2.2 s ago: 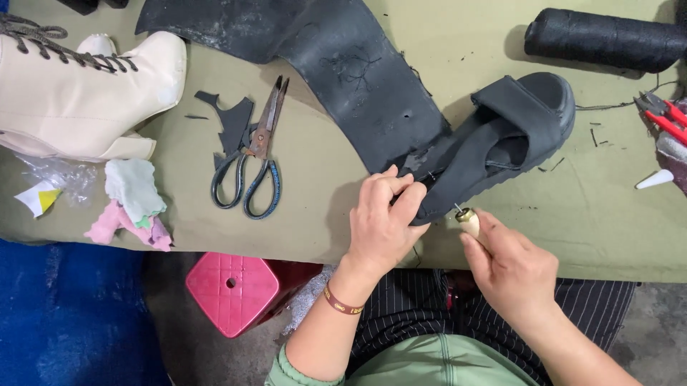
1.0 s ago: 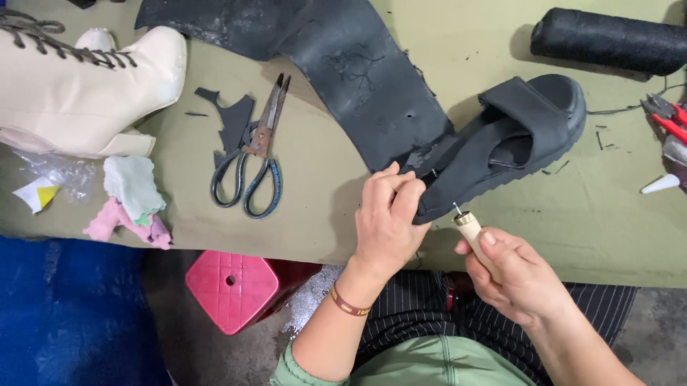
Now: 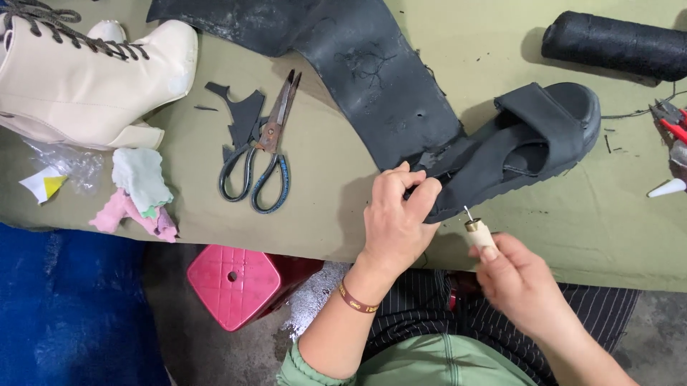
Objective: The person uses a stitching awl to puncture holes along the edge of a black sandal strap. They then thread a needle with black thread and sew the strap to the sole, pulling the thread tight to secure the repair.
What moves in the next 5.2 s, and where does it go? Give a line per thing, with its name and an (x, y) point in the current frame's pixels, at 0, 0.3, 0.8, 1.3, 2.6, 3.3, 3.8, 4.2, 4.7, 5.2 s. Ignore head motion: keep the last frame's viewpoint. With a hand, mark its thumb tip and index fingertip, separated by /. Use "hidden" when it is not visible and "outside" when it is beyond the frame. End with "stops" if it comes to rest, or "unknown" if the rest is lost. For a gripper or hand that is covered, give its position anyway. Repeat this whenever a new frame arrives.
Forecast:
black strap sandal: (510, 152) (510, 152) (510, 151) (508, 152) (501, 140) (512, 145) (511, 147) (504, 145) (504, 144) (514, 150)
wooden-handled stitching awl: (479, 235) (482, 235) (481, 236) (484, 240) (499, 242) (485, 239) (493, 239) (500, 238) (501, 239) (488, 243)
left hand: (423, 200)/(433, 190) (425, 198)/(434, 191) (430, 193)/(434, 186) (426, 192)/(436, 188) (407, 179)/(432, 179) (414, 182)/(431, 179) (419, 180)/(434, 183) (436, 192)/(446, 205) (441, 189)/(444, 198) (445, 190)/(442, 186)
right hand: (485, 251)/(471, 260) (485, 258)/(490, 258) (487, 253)/(473, 264) (498, 251)/(475, 266) (496, 267)/(512, 261) (504, 248)/(487, 270) (495, 265)/(506, 266) (495, 258)/(506, 241) (492, 256)/(509, 245) (488, 249)/(472, 262)

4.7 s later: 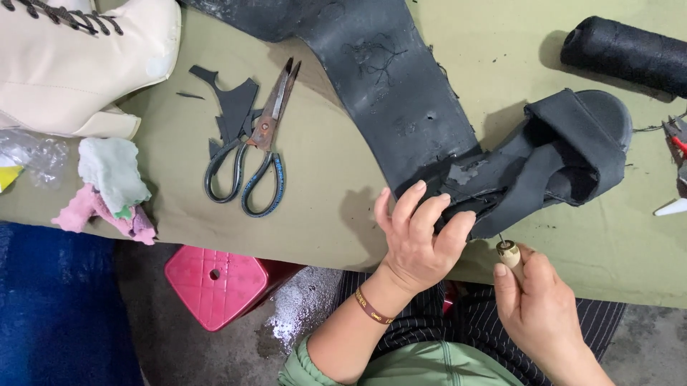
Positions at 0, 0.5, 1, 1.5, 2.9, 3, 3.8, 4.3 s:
black strap sandal: (537, 164) (546, 171) (552, 176) (553, 179) (548, 180) (547, 180) (544, 167) (545, 171)
wooden-handled stitching awl: (510, 255) (505, 263) (516, 263) (520, 279) (517, 283) (517, 282) (526, 270) (526, 273)
left hand: (460, 207)/(465, 218) (464, 208)/(463, 205) (478, 213)/(466, 205) (471, 212)/(466, 206) (468, 216)/(463, 209) (472, 216)/(462, 209) (476, 213)/(459, 197) (472, 213)/(457, 200)
right hand: (501, 273)/(517, 261) (501, 269)/(482, 281) (503, 281)/(522, 277) (522, 273)/(512, 294) (507, 285)/(494, 298) (512, 283)/(497, 297) (506, 287)/(537, 250) (528, 288)/(505, 301)

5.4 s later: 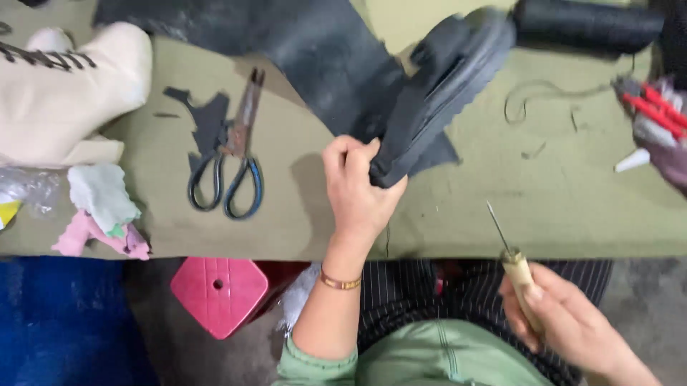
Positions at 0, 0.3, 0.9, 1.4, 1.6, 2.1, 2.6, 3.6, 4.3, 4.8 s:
black strap sandal: (440, 94) (452, 98) (477, 115) (477, 111) (477, 108) (472, 102) (465, 104) (457, 107) (454, 108) (445, 100)
wooden-handled stitching awl: (518, 268) (540, 228) (569, 151) (624, 143) stops
length of black thread: (388, 238) (388, 238) hidden hidden hidden hidden (463, 176) (443, 169) (455, 183) (486, 189)
left hand: (396, 169)/(375, 144) (416, 179)/(380, 144) (431, 157)/(410, 158) (428, 148)/(408, 149) (425, 144)/(405, 145) (426, 141)/(405, 137) (434, 178)/(442, 164) (434, 184)/(411, 156) (433, 183)/(412, 159) (421, 180)/(395, 150)
right hand: (528, 287)/(503, 298) (537, 254)/(520, 253) (551, 171)/(583, 141) (459, 182)/(460, 177) (455, 176)/(459, 180) (464, 171)/(467, 175) (482, 182)/(481, 181) (468, 188)/(475, 163) (483, 206)/(471, 212) (603, 255)/(608, 275)

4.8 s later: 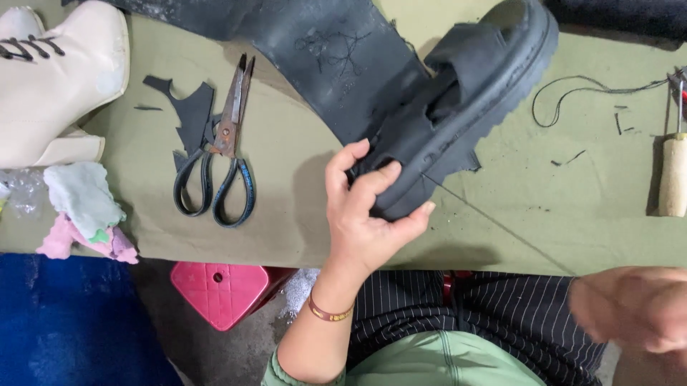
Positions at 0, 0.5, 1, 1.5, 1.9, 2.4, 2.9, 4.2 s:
black strap sandal: (456, 107) (465, 111) (490, 130) (502, 138) stops
length of black thread: (505, 227) (532, 230) (551, 233) (534, 239) (518, 244) (526, 251) (522, 256) (514, 252)
left hand: (426, 203)/(394, 171) (435, 208)/(405, 178) (452, 239)/(415, 210) (457, 229)/(473, 246) (450, 221)/(450, 233) (444, 208)/(450, 224) (443, 206)/(451, 225) (474, 279)/(456, 215)
right hand: (656, 327)/(657, 343) (679, 311)/(643, 310) outside (512, 252)/(500, 260) (551, 254)/(538, 263) (615, 310)/(610, 330) (600, 317)/(585, 328) (582, 310)/(577, 307)

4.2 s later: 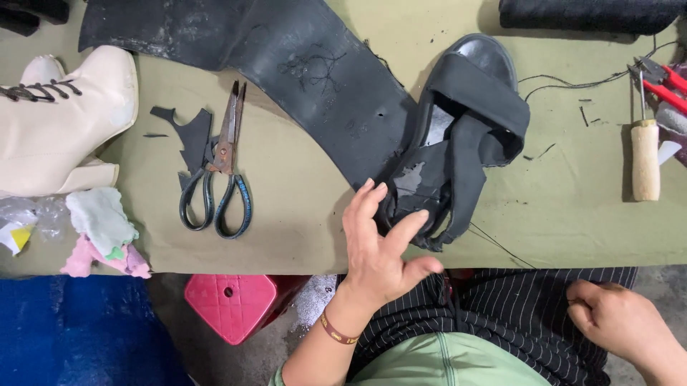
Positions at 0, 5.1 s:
left hand: (434, 269)/(422, 214) (471, 173)/(474, 163)

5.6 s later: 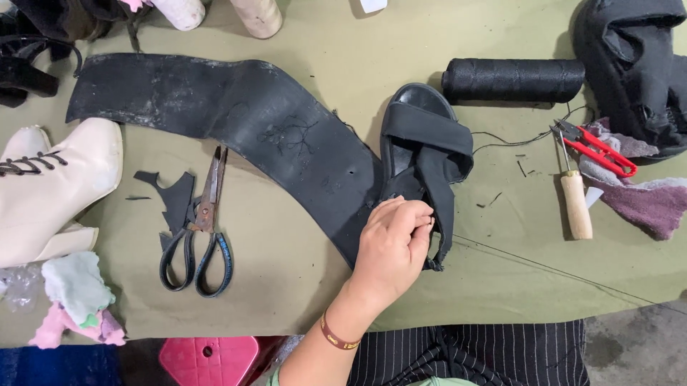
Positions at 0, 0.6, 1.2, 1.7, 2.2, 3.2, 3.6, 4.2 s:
length of black thread: hidden (478, 245) (540, 261) (544, 262) (547, 265) (539, 259) stops
left hand: (426, 223)/(428, 215) (419, 224)/(426, 213) (414, 225)/(413, 200) (423, 223)/(422, 200) (414, 226)/(415, 226) (421, 217)/(417, 234) (421, 221)/(418, 229) (415, 226)/(409, 236)

